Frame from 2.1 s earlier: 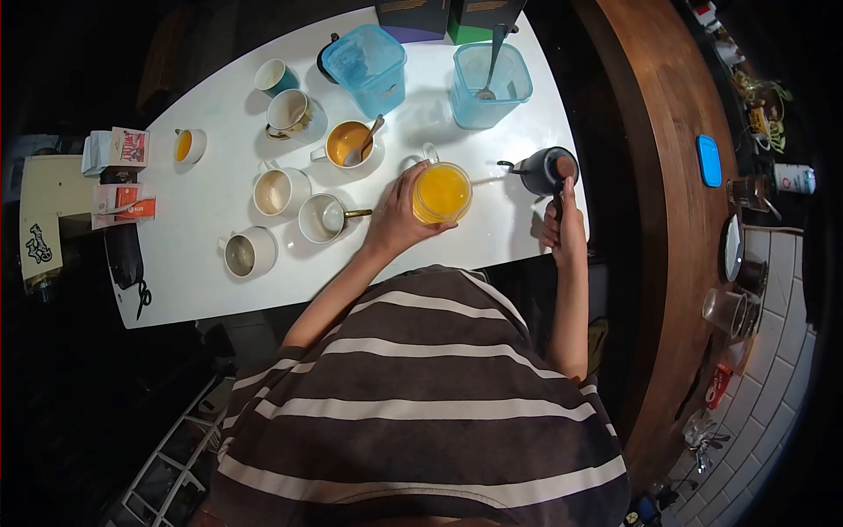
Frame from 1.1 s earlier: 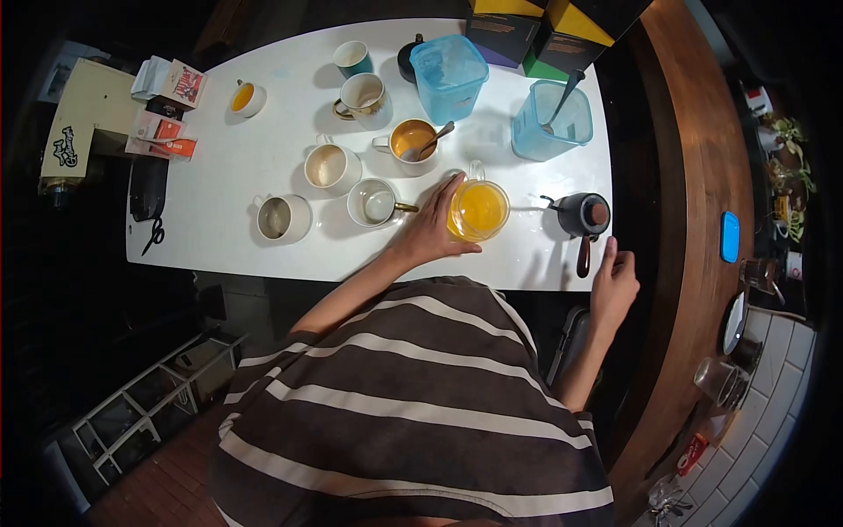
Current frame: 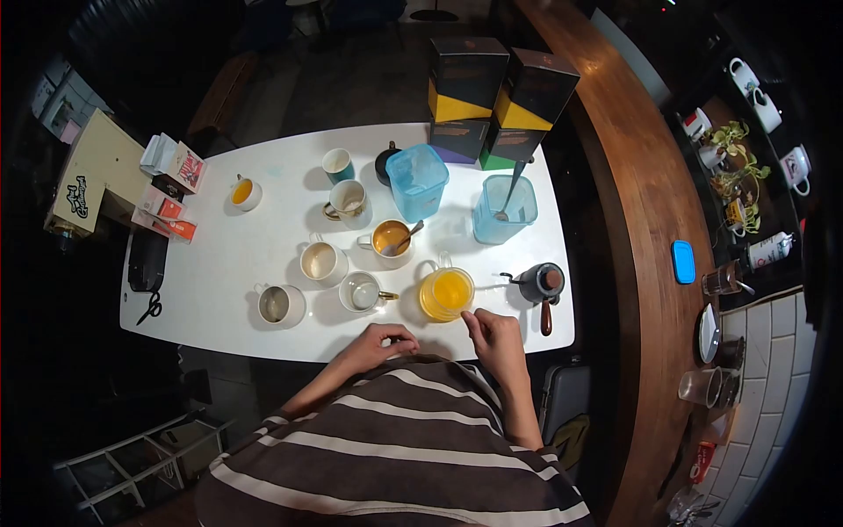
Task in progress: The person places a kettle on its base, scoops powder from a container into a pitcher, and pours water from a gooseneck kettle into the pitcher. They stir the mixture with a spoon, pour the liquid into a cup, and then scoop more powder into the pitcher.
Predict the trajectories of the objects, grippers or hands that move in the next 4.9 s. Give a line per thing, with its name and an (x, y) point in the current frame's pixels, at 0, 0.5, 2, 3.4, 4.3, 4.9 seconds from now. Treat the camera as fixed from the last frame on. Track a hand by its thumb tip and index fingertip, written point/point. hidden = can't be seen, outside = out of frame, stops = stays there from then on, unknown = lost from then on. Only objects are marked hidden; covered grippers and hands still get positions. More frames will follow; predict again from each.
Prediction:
left hand: (411, 342)/(415, 343) (335, 337)/(411, 325) (397, 432)/(421, 383) (184, 481)/(191, 484) (105, 383)/(106, 388) (84, 338)/(84, 345)
right hand: (468, 313)/(478, 326) (393, 323)/(394, 306) (421, 372)/(410, 377) (159, 434)/(167, 439) (93, 351)/(97, 356) (82, 317)/(86, 323)

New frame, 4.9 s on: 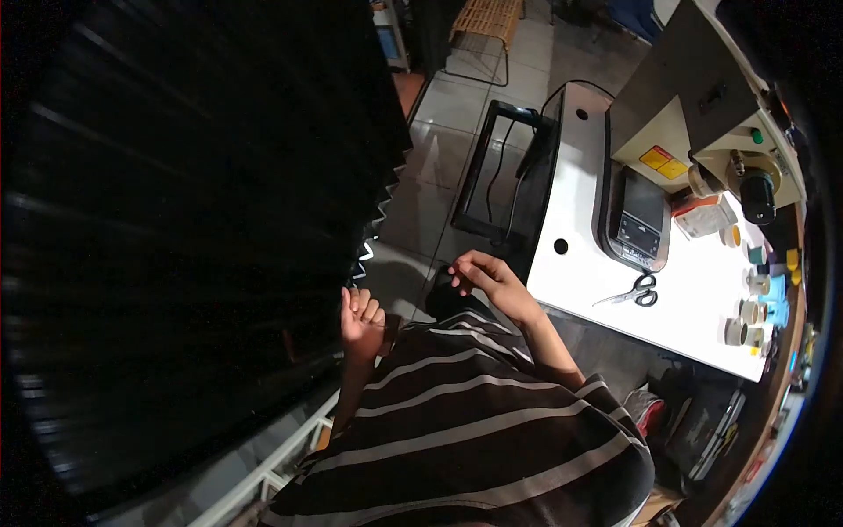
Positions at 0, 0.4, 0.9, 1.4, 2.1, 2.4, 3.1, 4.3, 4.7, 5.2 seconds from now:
left hand: (341, 285)/(351, 306) (370, 156)/(372, 177) (460, 58)/(449, 71) (502, 31)/(489, 41) (539, 7)/(528, 9) outside (636, 15)/(625, 14) (746, 130)/(739, 123) (756, 160)/(750, 151) (760, 171)/(755, 161)
right hand: (462, 261)/(452, 273) (467, 176)/(457, 187) (484, 92)/(474, 98) (520, 72)/(511, 76) (553, 29)/(547, 31) (573, 14)/(572, 18) (655, 48)/(653, 49) (736, 205)/(730, 218) (738, 219)/(733, 221) (734, 223)/(732, 216)

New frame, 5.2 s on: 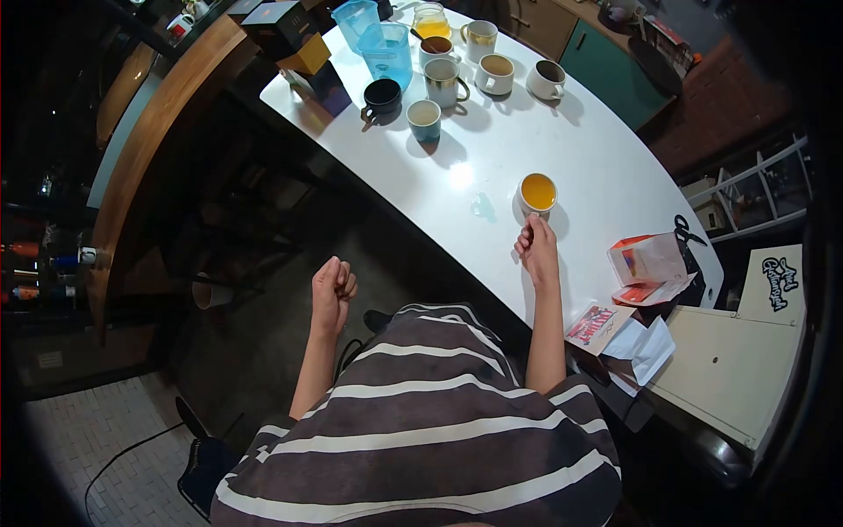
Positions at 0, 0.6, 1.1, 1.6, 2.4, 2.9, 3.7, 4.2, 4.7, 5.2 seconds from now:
white teacup of orange drink: (537, 194) (505, 193) (365, 213) (215, 260) (108, 294) (93, 296) (91, 285) stops
left hand: (333, 252)/(337, 280) (325, 259)/(330, 284) (271, 292)/(282, 305) (207, 354)/(218, 359) (155, 368)/(160, 370) (134, 364)/(138, 364) (119, 353)/(123, 357) (127, 341)/(130, 345) (127, 326)/(130, 332) (187, 396)/(187, 396)
right hand: (533, 212)/(527, 224) (510, 216)/(508, 234) (376, 233)/(388, 251) (224, 266)/(235, 276) (110, 284)/(115, 285) (94, 284)/(98, 288) (94, 277)/(97, 280) (89, 278)/(93, 273) (132, 333)/(138, 336) (220, 440)/(223, 443)

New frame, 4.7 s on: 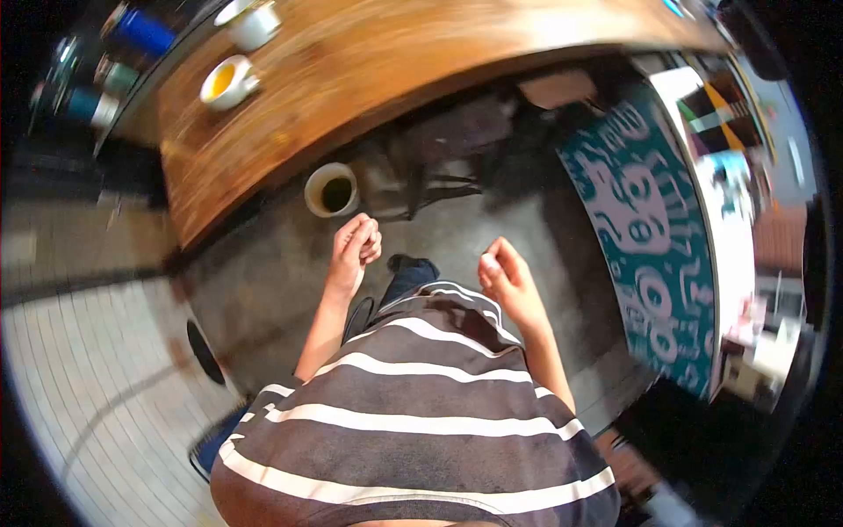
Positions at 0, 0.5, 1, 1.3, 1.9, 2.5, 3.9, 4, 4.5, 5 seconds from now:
left hand: (369, 219)/(367, 236) (567, 379)/(578, 377) (632, 378)/(640, 378) (683, 400)/(688, 400) (701, 430)/(704, 430) (715, 428)/(718, 429) (747, 385)/(749, 384) (748, 380)/(750, 379) (763, 350)/(764, 349) (769, 327)/(770, 327)
right hand: (481, 253)/(488, 263) (590, 426)/(582, 430) (654, 427)/(644, 433) (671, 429)/(666, 432) (689, 450)/(683, 455) (709, 438)/(703, 443) (755, 369)/(753, 371) (758, 365)/(756, 366) (774, 328)/(771, 332) (775, 314)/(773, 315)

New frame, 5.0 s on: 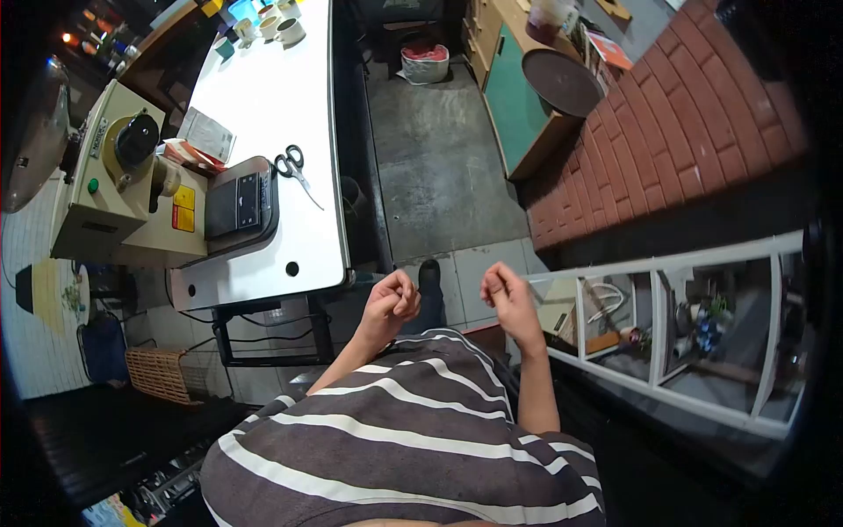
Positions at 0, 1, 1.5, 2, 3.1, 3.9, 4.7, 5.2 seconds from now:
metal spoon: hidden (265, 3) (265, 3) (265, 3) (264, 4) outside outside outside
left hand: (408, 296)/(403, 291) (382, 27)/(387, 33) outside/(368, 2) outside outside outside outside outside
right hand: (486, 269)/(488, 282) (439, 18)/(442, 28) outside outside (261, 1)/(264, 2) outside outside outside

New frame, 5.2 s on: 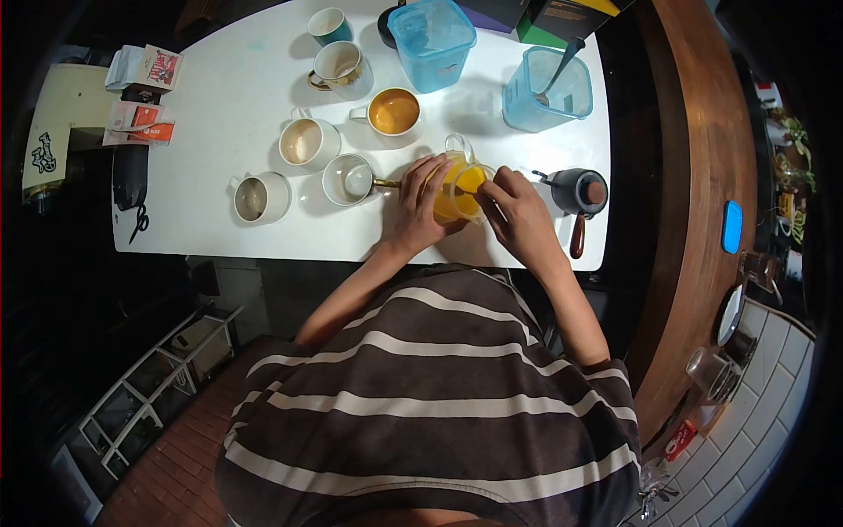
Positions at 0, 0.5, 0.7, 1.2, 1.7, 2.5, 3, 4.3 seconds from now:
metal spoon: (470, 192) (473, 205) (477, 186) (476, 188) (474, 193) (488, 185) (490, 185) (485, 180)
right hand: (481, 201)/(482, 189) (481, 209)/(485, 200) (488, 196)/(491, 187) (485, 196)/(487, 186) (484, 198)/(489, 189) (498, 195)/(501, 186) (501, 193)/(505, 183) (494, 189)/(498, 181)

